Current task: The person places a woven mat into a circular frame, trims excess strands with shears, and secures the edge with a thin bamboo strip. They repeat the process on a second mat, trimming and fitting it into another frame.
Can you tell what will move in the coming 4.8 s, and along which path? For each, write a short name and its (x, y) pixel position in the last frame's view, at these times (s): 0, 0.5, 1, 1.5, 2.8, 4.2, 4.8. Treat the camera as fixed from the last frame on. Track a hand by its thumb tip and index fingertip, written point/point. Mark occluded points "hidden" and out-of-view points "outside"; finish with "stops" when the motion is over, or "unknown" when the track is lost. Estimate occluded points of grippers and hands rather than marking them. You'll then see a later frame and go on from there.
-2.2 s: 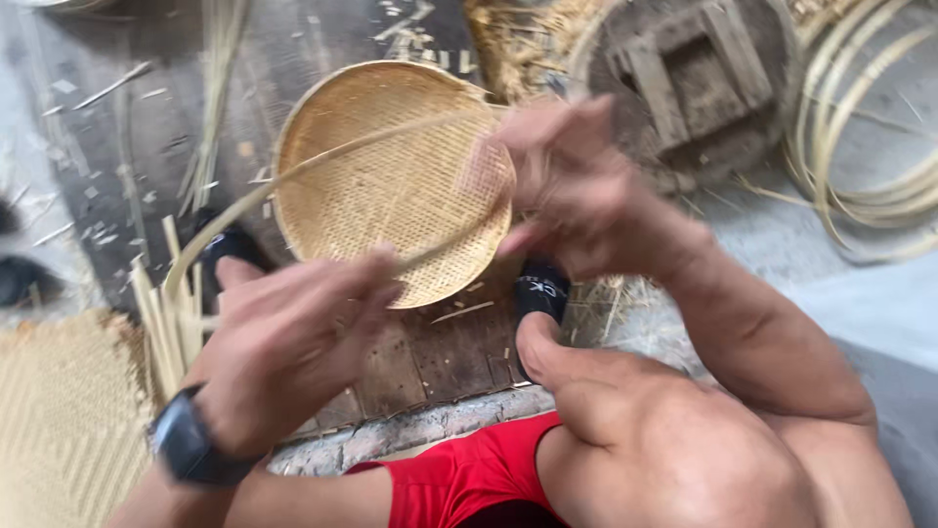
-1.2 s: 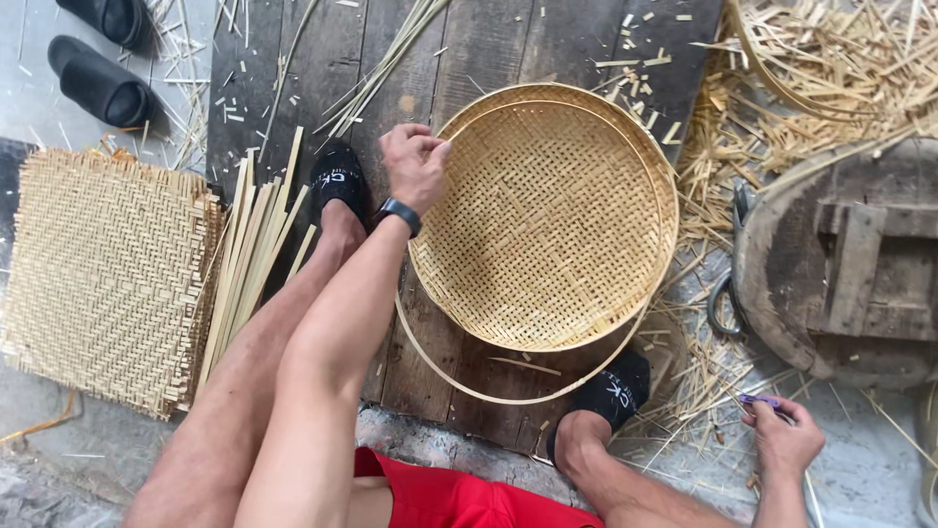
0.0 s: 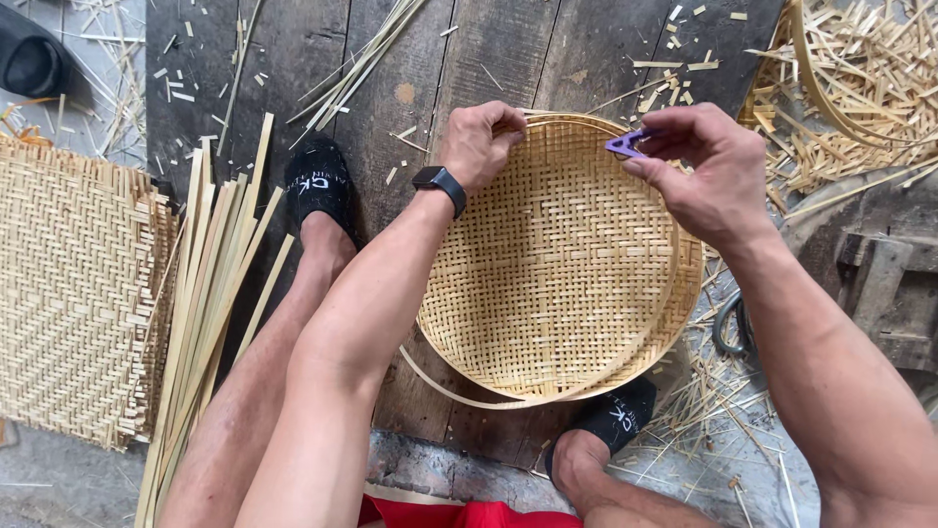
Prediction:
round woven bamboo tray: (558, 258) (559, 261) (564, 238) (542, 221) (537, 238) (557, 207) (543, 225)
long thin curved bamboo strip: (513, 406) (510, 406) (512, 399) (514, 384) (513, 370) (526, 354) (510, 359)
purple plastic clip: (627, 144) (559, 116) (417, 178) stops
left hand: (518, 133)/(525, 124) (519, 127)/(528, 117) (515, 117)/(515, 64) (459, 381)/(452, 340) (475, 353)/(449, 337) (471, 350)/(453, 327) (477, 349)/(459, 340)
right hand: (631, 161)/(643, 124) (569, 113)/(566, 108) (545, 264)/(562, 236) (574, 383)/(576, 373) (567, 367)/(572, 362) (630, 345)/(621, 341) (553, 363)/(550, 357)

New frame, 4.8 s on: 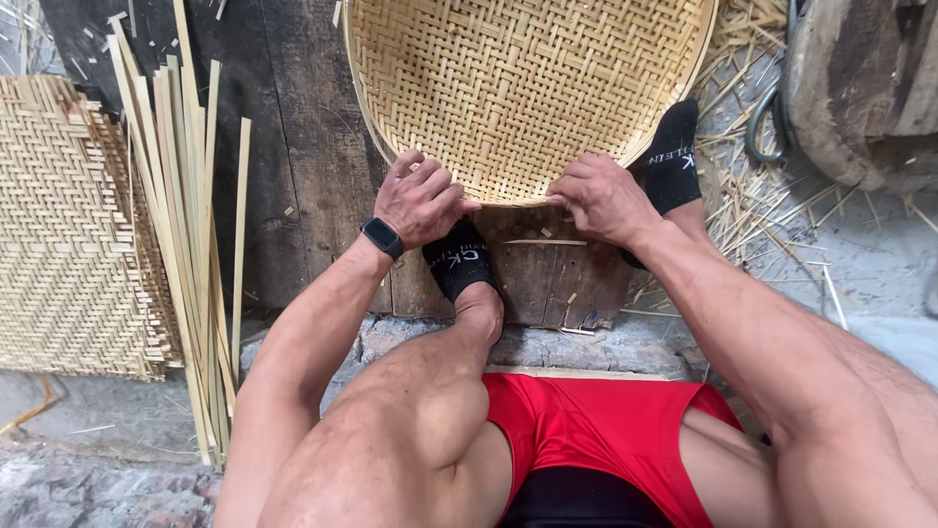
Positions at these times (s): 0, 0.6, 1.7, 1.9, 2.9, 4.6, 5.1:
round woven bamboo tray: (528, 51) (526, 47) (523, 33) (523, 36) (535, 32) (530, 48) (525, 37)
long thin curved bamboo strip: (513, 205) (512, 205) (502, 205) (499, 205) (517, 198) (504, 220) (493, 217)
left hand: (475, 200)/(453, 195) (473, 207)/(450, 197) (451, 224)/(434, 193) (450, 224)/(433, 194) (454, 213)/(428, 192) stops
right hand: (562, 202)/(557, 195) (543, 209)/(558, 195) outside outside outside outside outside

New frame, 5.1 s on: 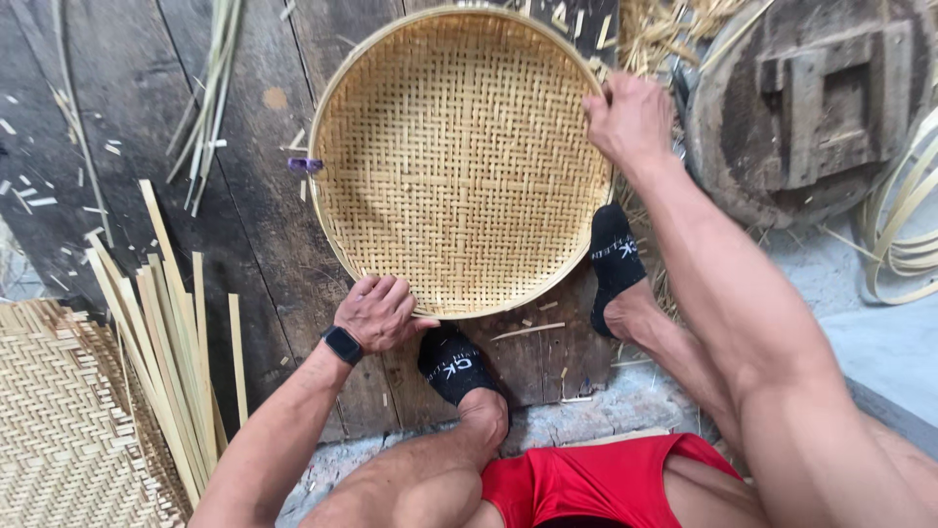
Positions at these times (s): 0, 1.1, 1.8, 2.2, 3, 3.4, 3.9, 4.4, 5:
round woven bamboo tray: (462, 161) (469, 171) (472, 143) (473, 132) (483, 145) (484, 147) (477, 162) (478, 176) (478, 165)
long thin curved bamboo strip: (469, 315) (474, 299) (468, 293) (474, 295) (413, 292) (415, 292) (431, 293) (434, 295) (430, 307)
left hand: (434, 321)/(402, 306) (447, 301)/(420, 305) (423, 297)/(399, 279) (428, 299)/(407, 282) (403, 296)/(398, 276) (408, 290)/(397, 268) (399, 291)/(398, 276) (392, 290)/(396, 277) (420, 310)/(405, 296)
right hand: (598, 99)/(613, 98) (498, 296)/(501, 286) (502, 296)/(506, 279) (318, 160)/(306, 155) (422, 302)/(425, 293) (424, 299)/(427, 297) (455, 297)/(454, 294) (452, 299)/(467, 277) (440, 313)/(448, 308)

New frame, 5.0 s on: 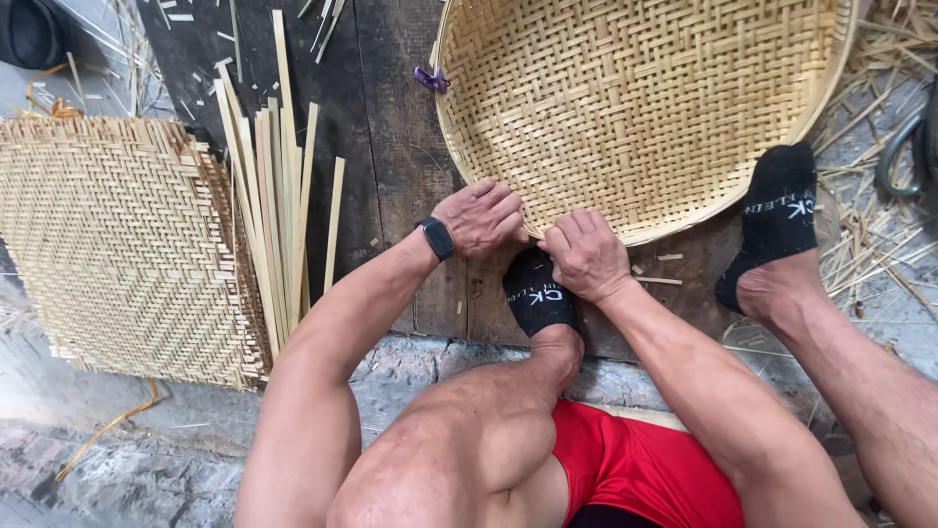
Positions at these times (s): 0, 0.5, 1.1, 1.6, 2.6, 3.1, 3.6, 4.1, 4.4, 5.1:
round woven bamboo tray: (642, 76) (639, 80) (631, 98) (628, 113) (622, 116) (616, 108) (618, 101) (612, 117) (607, 124) (606, 121)
long thin curved bamboo strip: (533, 236) (533, 231) (513, 220) (512, 219) (537, 231) (552, 238) (540, 240) (566, 249) stops
left hand: (521, 237)/(508, 217) (527, 227)/(508, 207) (497, 208)/(492, 195) (494, 206)/(490, 198) (523, 223)/(520, 209) (517, 223)/(516, 207) (496, 203)/(480, 201) (554, 255)/(547, 247) (554, 255)/(549, 248) (558, 242)/(562, 236)
right hand: (543, 246)/(554, 242) (541, 239)/(554, 236) (531, 237)/(532, 227) (527, 233)/(534, 231) (552, 242)/(556, 234) (580, 245)/(595, 234) (569, 256)/(573, 247) (582, 259)/(587, 252) (580, 257)/(587, 252) (581, 248)/(586, 243)

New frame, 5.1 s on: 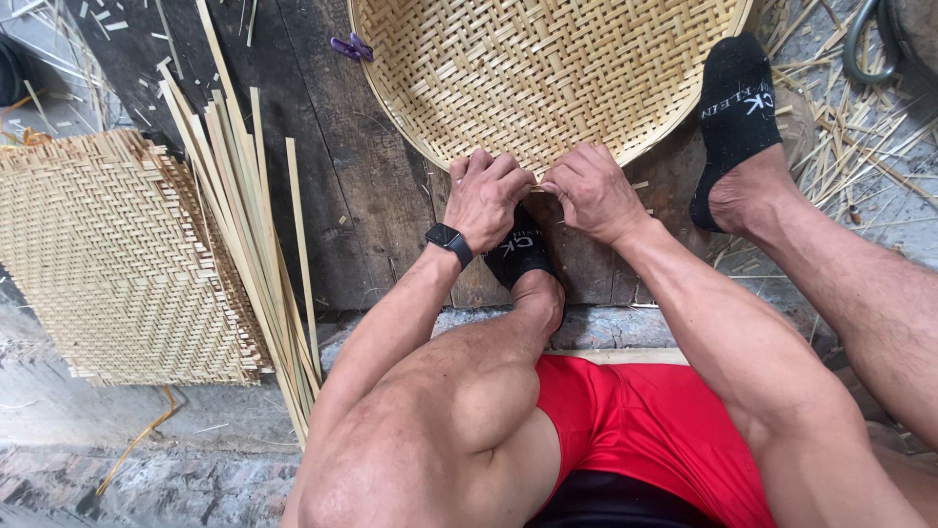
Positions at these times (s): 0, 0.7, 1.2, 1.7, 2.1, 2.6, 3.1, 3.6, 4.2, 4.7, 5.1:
round woven bamboo tray: (550, 51) (550, 36) (549, 41) (550, 46) (549, 21) outside outside outside outside outside outside
long thin curved bamboo strip: (536, 188) (527, 184) (529, 184) (538, 185) (539, 182) (496, 174) (552, 156) (547, 160) (554, 158) (550, 169) (548, 170)
left hand: (524, 187)/(528, 182) (505, 173)/(516, 179) (508, 174)/(520, 181) (507, 176)/(523, 180) (508, 174)/(519, 176) (434, 121)/(437, 131) (500, 144)/(502, 148) (493, 145)/(497, 150) (512, 144)/(517, 148) (543, 169)/(532, 167) (518, 156)/(497, 156)
right hand: (548, 190)/(552, 183) (548, 182)/(550, 178) (551, 180)/(554, 178) (559, 188)/(567, 177) (562, 183)/(579, 161) (525, 182)/(548, 172) (612, 135)/(626, 139) (598, 132)/(601, 135) (602, 122)/(609, 131) (570, 170)/(583, 158) (583, 156)/(591, 144)

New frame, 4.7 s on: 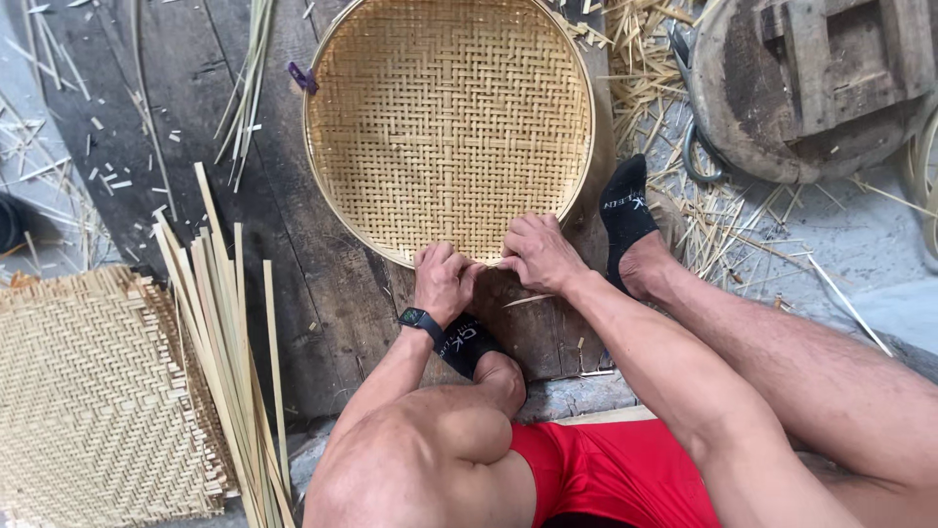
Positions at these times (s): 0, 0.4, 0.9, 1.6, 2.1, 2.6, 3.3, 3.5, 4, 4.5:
round woven bamboo tray: (450, 125) (464, 125) (443, 151) (442, 131) (442, 156) (454, 168) (465, 165) (461, 172) (432, 149) (414, 145)
long thin curved bamboo strip: (488, 265) (486, 266) (468, 281) (510, 250) (483, 291) (494, 291) (511, 288) (499, 300) (441, 291) (442, 280)
purple plastic clip: (303, 78) (303, 78) (303, 78) (303, 78) (303, 78) (303, 78) (488, 12) outside (768, 86) (749, 83)
left hand: (481, 266)/(472, 265) (459, 258)/(442, 259) (378, 245)/(355, 239) (508, 261)/(495, 265) (354, 216)/(327, 227) (357, 211)/(342, 235) (332, 114)/(329, 119) (320, 104)/(316, 109) (537, 258)/(552, 217) (523, 245)/(514, 241)
right hand: (502, 265)/(511, 254) (510, 253)/(515, 243) (675, 220)/(683, 194) (523, 242)/(533, 223) (562, 128)/(586, 134) (566, 120)/(590, 132) (488, 35)/outside outside (740, 86)/(769, 73) (643, 127)/(662, 105)

